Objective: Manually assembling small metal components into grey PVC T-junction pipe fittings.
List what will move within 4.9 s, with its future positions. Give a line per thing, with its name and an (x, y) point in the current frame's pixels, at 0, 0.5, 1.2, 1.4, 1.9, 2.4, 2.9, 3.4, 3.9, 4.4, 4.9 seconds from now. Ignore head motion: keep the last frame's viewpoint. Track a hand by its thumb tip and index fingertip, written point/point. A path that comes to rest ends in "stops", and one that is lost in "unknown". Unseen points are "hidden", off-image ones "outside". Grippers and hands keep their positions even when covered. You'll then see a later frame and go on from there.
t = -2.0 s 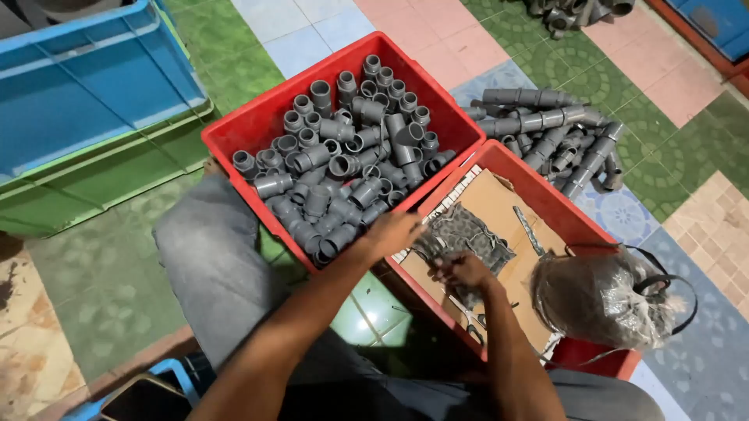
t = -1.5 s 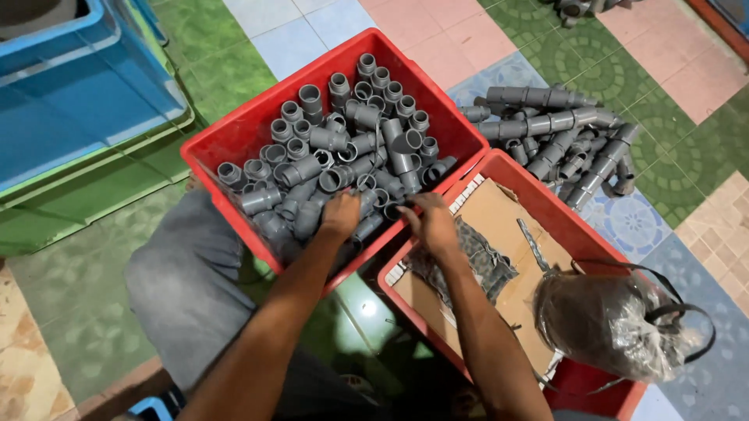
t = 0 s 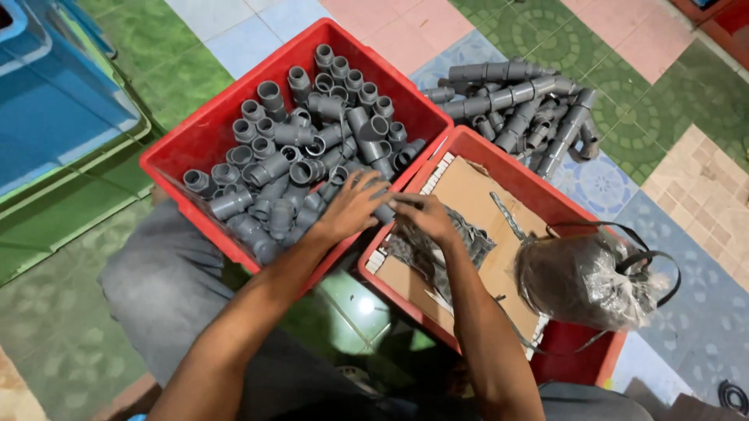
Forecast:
grey PVC pipe fitting: (383, 212) (393, 204) (395, 206) (394, 206) (400, 199) (405, 198) (404, 204) (406, 215) (415, 225) (412, 231) (410, 225)
long dark plastic string: (431, 275) (501, 311) (498, 288) (496, 285) (505, 304) (499, 298) (426, 231) (427, 232) (436, 232) stops
left hand: (375, 219)/(393, 194) (384, 215)/(398, 189) (385, 214)/(398, 190) (383, 213)/(399, 189) (387, 209)/(403, 185) (390, 208)/(408, 186) (391, 213)/(406, 192) (393, 226)/(408, 202) (402, 233)/(416, 210) (398, 238)/(413, 216) (387, 235)/(393, 208)
right hand: (390, 207)/(390, 198) (423, 258)/(425, 251) (424, 234)/(426, 230) (426, 234)/(429, 223) (437, 232)/(439, 227) (429, 224)/(433, 217) (424, 246)/(433, 234) (418, 244)/(428, 211) (416, 250)/(423, 215) (412, 262)/(420, 235) (412, 247)/(423, 236)

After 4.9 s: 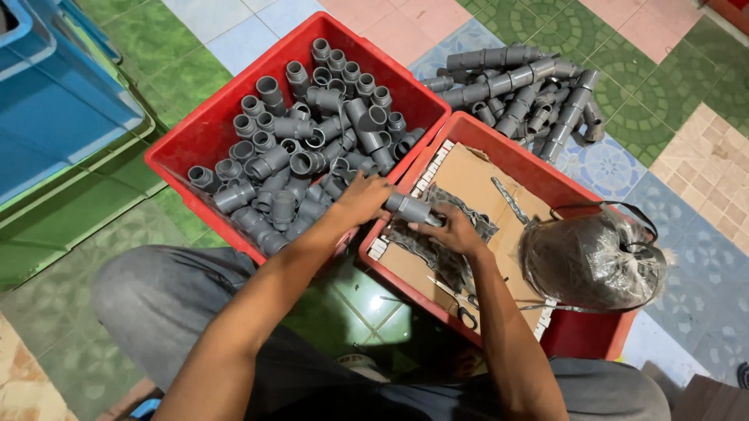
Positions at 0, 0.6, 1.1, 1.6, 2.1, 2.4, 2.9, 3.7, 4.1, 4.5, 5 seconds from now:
grey PVC pipe fitting: (408, 208) (434, 289) (439, 276) (401, 308) (391, 306) (390, 305) (388, 301) (387, 297) (379, 291) (388, 290) (382, 291)
long dark plastic string: (434, 220) (406, 218) (440, 216) (417, 224) (411, 259) (410, 263) (402, 230) (409, 248) (400, 230) (408, 253) (416, 239)
left hand: (387, 221)/(392, 194) (391, 189)/(389, 188) (388, 176)/(389, 180) (393, 180)/(387, 165) (407, 269)/(399, 270) (410, 262)/(404, 268) (408, 188)/(411, 192) (420, 245)/(411, 240) (416, 201)/(412, 207) (417, 247)/(413, 238) (419, 215)/(418, 221)
right hand: (410, 228)/(421, 218) (429, 272)/(435, 251) (433, 261)/(432, 248) (413, 264)/(414, 278) (418, 240)/(426, 254) (412, 266)/(417, 265) (398, 267)/(391, 250) (430, 219)/(424, 241) (402, 256)/(400, 242) (435, 215)/(429, 218) (433, 248)/(421, 250)

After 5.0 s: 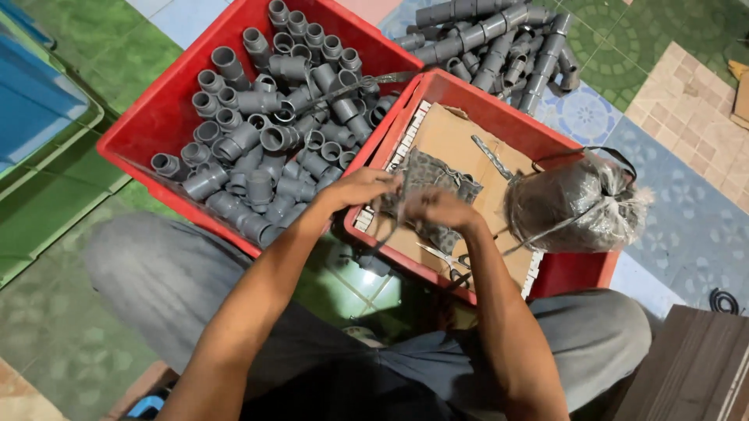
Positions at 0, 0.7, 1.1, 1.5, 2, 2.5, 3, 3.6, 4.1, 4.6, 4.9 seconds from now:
grey PVC pipe fitting: (372, 263) (377, 295) stops
grey PVC pipe fitting: hidden hidden hidden hidden hidden hidden (284, 139) (284, 136) (326, 155) (362, 153) (356, 153)
long dark plastic string: (399, 205) (392, 192) (404, 212) (394, 200) (379, 183) (388, 203) (353, 158) (344, 148) (379, 206) (382, 211) (383, 213)
left hand: (400, 180)/(400, 187) (390, 171)/(393, 169) (391, 178)/(388, 179) (386, 170)/(387, 170) (388, 168)/(387, 181) (296, 144)/(280, 138) (280, 150)/(273, 130) (292, 141)/(276, 129) (337, 175)/(320, 150) (343, 166)/(357, 135) (349, 174)/(354, 139)
right hand: (418, 212)/(406, 216) (394, 227)/(400, 221) (408, 233)/(409, 228) (392, 223)/(397, 214) (380, 203)/(383, 205) (351, 168)/(362, 145) (289, 151)/(284, 122) (285, 159)/(285, 119) (343, 171)/(322, 122) (359, 163)/(351, 135) (355, 175)/(359, 141)

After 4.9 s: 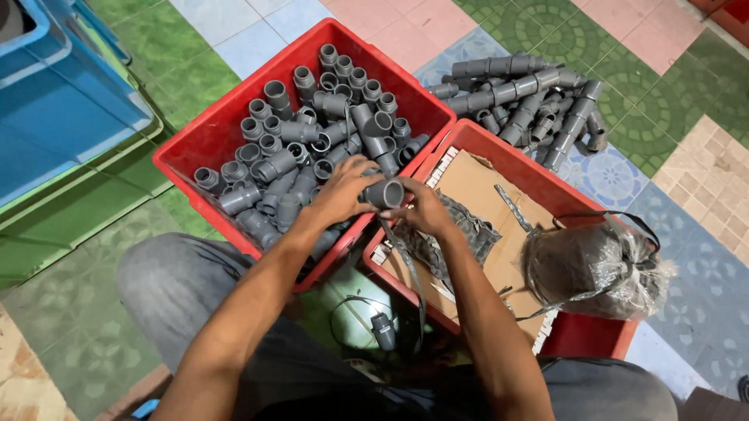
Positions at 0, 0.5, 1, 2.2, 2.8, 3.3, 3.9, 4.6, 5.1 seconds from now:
grey PVC pipe fitting: (384, 194) (359, 188) (364, 190) (370, 325) (358, 297) (366, 301) stops
long dark plastic string: (403, 255) (412, 219) (413, 215) (406, 220) (392, 206) (466, 179) (421, 225) (416, 189) (409, 176)
left hand: (374, 212)/(383, 181) (346, 198)/(356, 171) (348, 203)/(360, 176) (389, 173)/(388, 177) (395, 176)/(396, 182) (397, 213)/(404, 217) (356, 190)/(354, 190) (326, 188)/(324, 187) (330, 194)/(322, 186)
right hand: (381, 215)/(388, 184) (413, 221)/(410, 214) (422, 223)/(418, 216) (383, 246)/(380, 254) (389, 218)/(400, 222) (463, 180)/(453, 183) (444, 290)/(458, 283) (347, 191)/(347, 190) (334, 200)/(334, 186)

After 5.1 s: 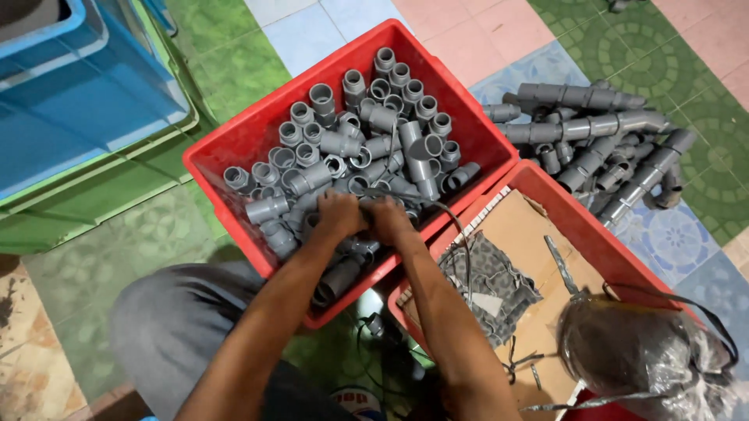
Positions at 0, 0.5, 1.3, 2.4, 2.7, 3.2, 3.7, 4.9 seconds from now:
grey PVC pipe fitting: (365, 210) (384, 224) (368, 226) (401, 238) (402, 233) (429, 259) (428, 292) (342, 351)
long dark plastic string: (451, 216) (462, 253) (465, 313) (472, 267) (475, 276) (479, 364) (436, 264) (473, 253)
left hand: (360, 220)/(352, 208) (375, 249)/(380, 210) (364, 242)/(365, 213) (395, 255)/(401, 223) (391, 248)/(400, 216) (407, 274)/(422, 232) (421, 235)/(421, 234) (431, 228)/(404, 190)
right hand: (364, 229)/(365, 212) (363, 241)/(381, 217) (416, 232)/(417, 222) (461, 256)/(458, 247) (470, 268)/(470, 258) (421, 276)/(437, 253) (439, 323)/(438, 309) (465, 267)/(451, 272)

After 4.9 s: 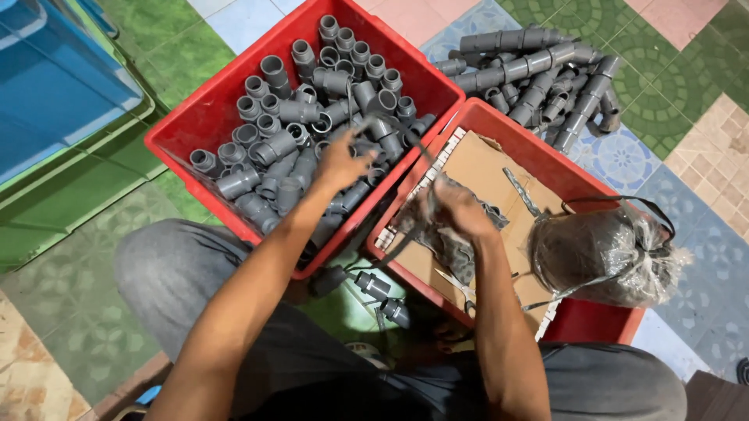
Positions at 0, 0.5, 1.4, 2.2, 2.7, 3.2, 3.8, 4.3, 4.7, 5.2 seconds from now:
grey PVC pipe fitting: (329, 280) (351, 269) stops
grey PVC pipe fitting: hidden hidden (300, 161) (337, 172) (399, 184) (405, 189) (410, 196) (412, 202) (407, 191) (383, 167)
long dark plastic string: (427, 161) (417, 162) (481, 175) (462, 158) (475, 122) (468, 126) (446, 184) (438, 180) stops
left hand: (391, 155)/(362, 130) (418, 172)/(422, 179) (307, 159)/(295, 157) (335, 188)/(333, 154) (398, 202)/(400, 176) (399, 207)/(406, 177) (401, 212)/(409, 183) (405, 217)/(414, 188) (397, 206)/(410, 179) (376, 185)/(381, 154)
right hand: (426, 183)/(416, 196) (415, 185)/(412, 180) (455, 239)/(468, 242) (325, 182)/(348, 156) (434, 158)/(433, 162) (452, 155)/(478, 145) (436, 193)/(428, 185) (423, 185)/(418, 183) (425, 182)/(422, 175) (445, 188)/(444, 182)

